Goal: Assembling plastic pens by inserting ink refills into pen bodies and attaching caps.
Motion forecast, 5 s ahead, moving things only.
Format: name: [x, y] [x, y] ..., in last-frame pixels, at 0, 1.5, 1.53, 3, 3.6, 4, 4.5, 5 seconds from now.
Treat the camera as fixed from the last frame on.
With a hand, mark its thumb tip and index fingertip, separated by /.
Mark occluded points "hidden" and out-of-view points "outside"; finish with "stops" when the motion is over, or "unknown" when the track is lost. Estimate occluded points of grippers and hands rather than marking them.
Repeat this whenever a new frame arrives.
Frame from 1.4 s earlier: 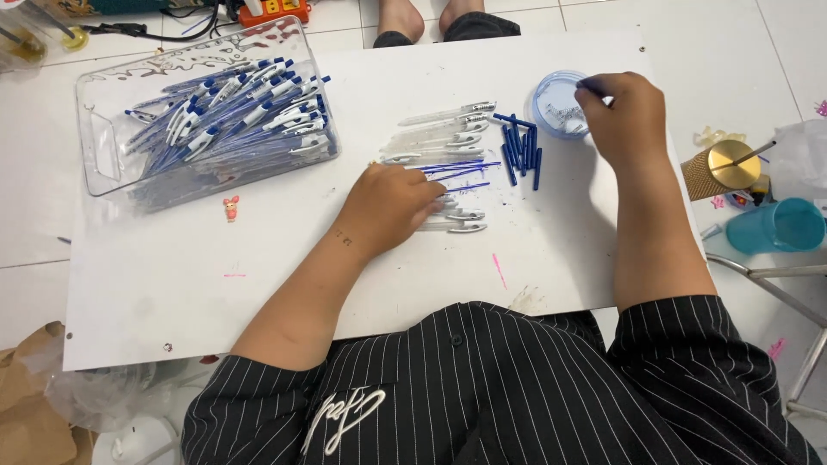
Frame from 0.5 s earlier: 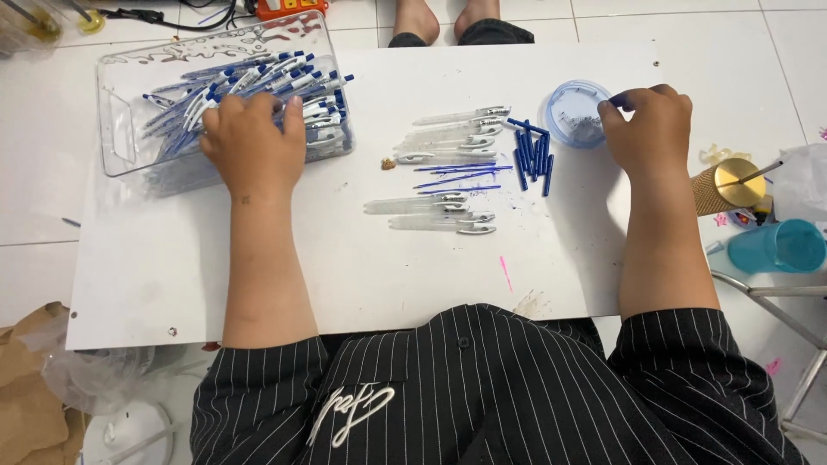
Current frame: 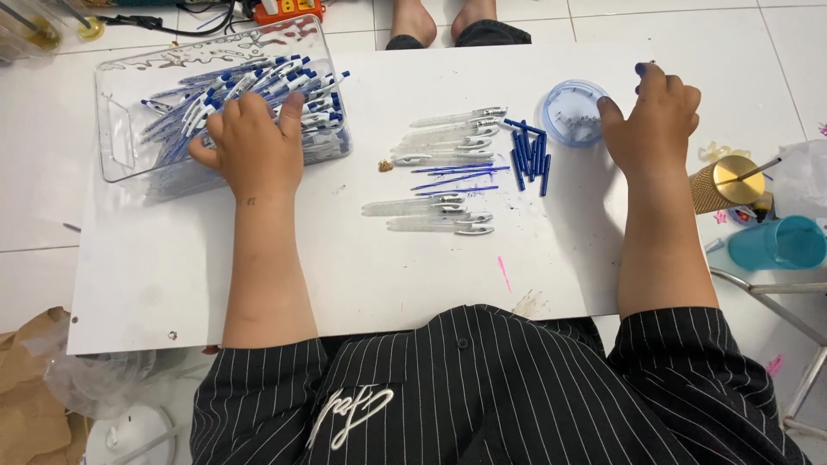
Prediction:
clear pen with white clip: hidden [444, 166] [444, 166] [454, 169] [413, 151] [417, 151] stops
blue pen plunger: hidden hidden hidden [490, 166] [544, 116] [540, 131] hidden hidden
thin blue ink refill: hidden hidden hidden hidden [486, 125] [482, 133] [490, 139] [474, 166]
left hand: [299, 89]/[274, 115] [451, 168]/[483, 148] [450, 168]/[490, 145] [445, 173]/[462, 154] [412, 162]/[453, 132] [410, 165]/[455, 134] [414, 163]/[453, 139] [423, 167]/[457, 137]
right hand: [609, 104]/[636, 72] [507, 151]/[496, 168] [509, 150]/[497, 167] [497, 158]/[493, 165] [577, 98]/[565, 118] [565, 129]/[561, 123] [531, 140]/[519, 129] [489, 171]/[485, 144]

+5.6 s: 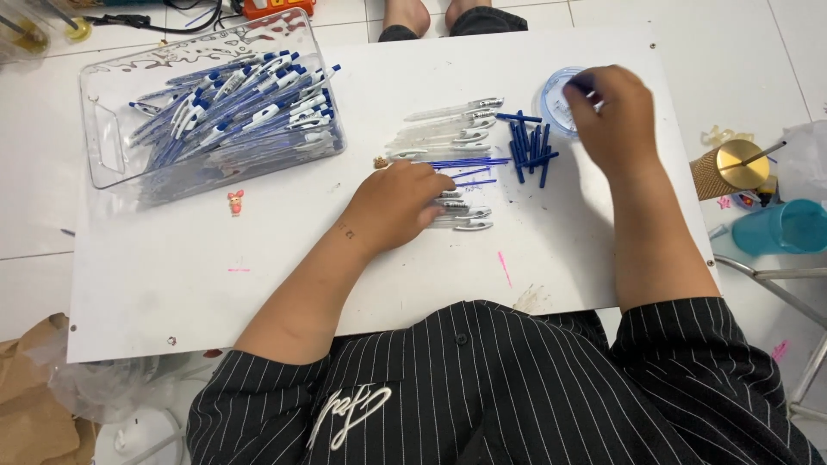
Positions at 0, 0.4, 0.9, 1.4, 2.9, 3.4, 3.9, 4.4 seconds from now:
clear pen with white clip: [433, 198] [414, 200] [414, 200] [414, 200] hidden hidden hidden hidden
clear pen with white clip: hidden hidden hidden hidden [442, 166] [412, 157] [411, 156] [419, 154]
blue pen plunger: hidden hidden hidden hidden [498, 150] [522, 115] [508, 136] hidden
left hand: [436, 208]/[448, 186] [373, 134]/[366, 122] [258, 103]/[247, 107] [257, 107]/[252, 130] [434, 169]/[435, 159] [400, 172]/[445, 140] [414, 167]/[439, 141] [412, 154]/[433, 157]
right hand: [569, 91]/[570, 83] [596, 93]/[597, 94] [593, 92]/[598, 93] [639, 76]/[643, 77] [501, 140]/[496, 149] [553, 101]/[546, 109] [518, 134]/[512, 114] [476, 170]/[465, 154]

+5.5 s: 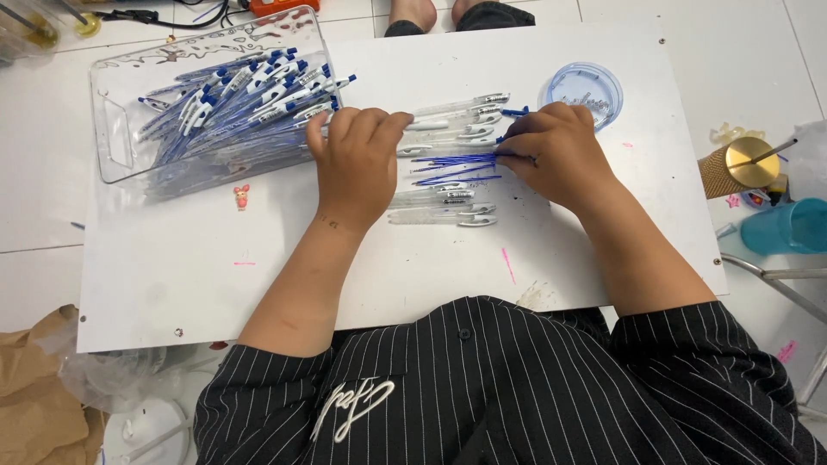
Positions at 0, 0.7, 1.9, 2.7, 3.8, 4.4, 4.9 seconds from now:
clear pen with white clip: [394, 127] [414, 130] hidden hidden hidden hidden hidden
blue pen plunger: hidden hidden hidden hidden [476, 160] [503, 137] [515, 138]
left hand: [390, 133]/[410, 119] [407, 138]/[418, 122] [406, 149]/[407, 136] [286, 77]/[266, 106] [441, 174]/[447, 143] [424, 172]/[466, 144] [426, 176]/[467, 153]
right hand: [509, 160]/[501, 150] [503, 161]/[497, 139] [591, 102]/[589, 92] [590, 93]/[611, 59] [484, 159]/[478, 154] [540, 119]/[535, 131] [517, 148]/[513, 123]

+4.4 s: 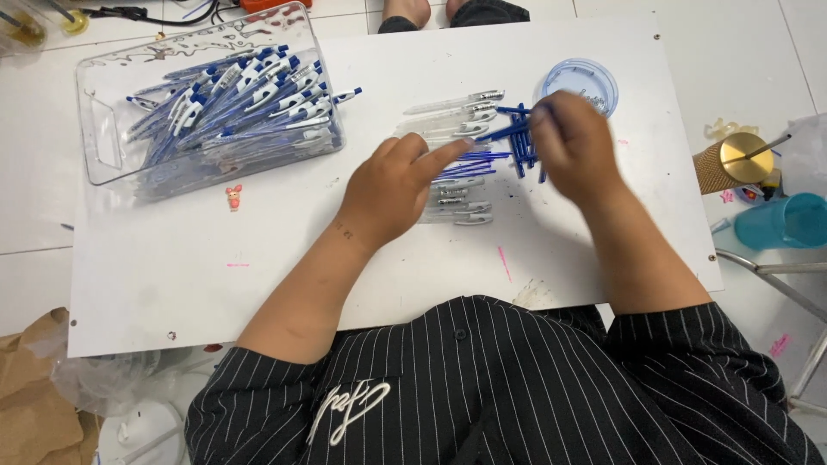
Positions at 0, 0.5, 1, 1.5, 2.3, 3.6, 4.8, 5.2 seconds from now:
clear pen with white clip: [420, 161] [421, 164] [408, 153] [419, 152] [431, 190] [413, 192] hidden hidden
left hand: [421, 168]/[463, 139] [423, 172]/[464, 148] [410, 161]/[443, 142] [422, 169]/[456, 140] [444, 193]/[452, 172] [326, 111]/[277, 124] [424, 168]/[454, 148] [427, 168]/[471, 150]
right hand: [538, 113]/[534, 125] [515, 143]/[511, 117] [525, 137]/[517, 127] [492, 167]/[489, 139] [565, 96]/[566, 86] [596, 81]/[602, 69] [492, 151]/[486, 150] [521, 127]/[512, 142]

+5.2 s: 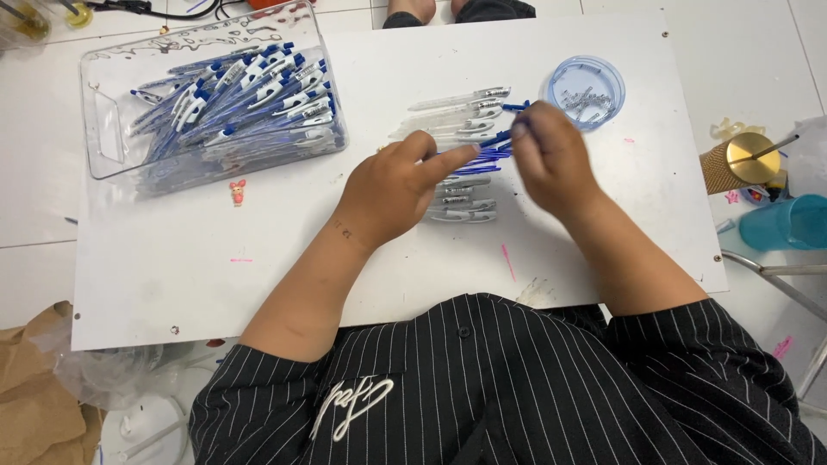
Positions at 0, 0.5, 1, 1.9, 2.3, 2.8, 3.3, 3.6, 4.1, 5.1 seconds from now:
clear pen with white clip: [433, 160] [421, 156] [426, 157] [383, 129] [387, 131] [408, 143] [410, 142] [414, 146] [440, 191] [416, 190]
blue pen plunger: [498, 138] [520, 131] hidden hidden hidden hidden hidden hidden hidden hidden
thin blue ink refill: hidden hidden [476, 155] [466, 125] [456, 154] hidden hidden hidden hidden hidden
left hand: [429, 165]/[473, 146] [421, 163]/[438, 138] [433, 161]/[451, 148] [390, 132]/[428, 103] [396, 134]/[419, 108] [430, 148]/[449, 155] [432, 153]/[449, 159] [422, 148]/[439, 143] [451, 198]/[449, 176] [264, 69]/[257, 92]
right hand: [524, 123]/[515, 138] [553, 129]/[554, 120] [480, 167]/[473, 141] [519, 127]/[510, 123] [511, 149]/[504, 132] [467, 171]/[461, 156] [467, 172]/[463, 162] [484, 157]/[480, 152] [584, 99]/[587, 89] [581, 86]/[634, 27]

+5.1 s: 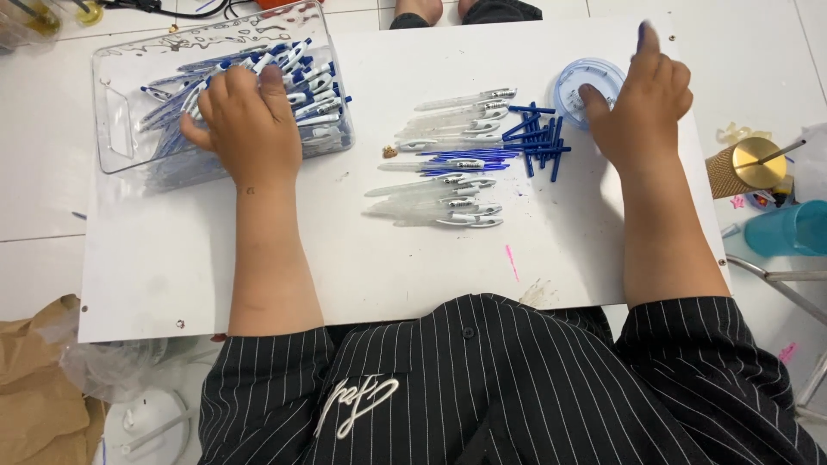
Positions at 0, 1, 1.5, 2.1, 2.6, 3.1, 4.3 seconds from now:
clear pen with white clip: hidden [446, 159] [433, 147] [420, 143] [415, 142] [392, 118] [408, 136]
blue pen plunger: hidden [494, 153] [525, 127] [544, 127] hidden hidden hidden
thin blue ink refill: hidden hidden hidden hidden [478, 163] [480, 125] [478, 151]
left hand: [276, 67]/[267, 90] [455, 164]/[478, 141] [426, 158]/[470, 132] [423, 149]/[451, 126] [440, 142]/[458, 150] [395, 120]/[441, 95] [430, 150]/[450, 132]
right hand: [590, 89]/[644, 30] [493, 157]/[489, 161] [555, 112]/[542, 121] [566, 128]/[565, 108] [487, 164]/[477, 151] [523, 127]/[508, 121] [536, 116]/[531, 105]

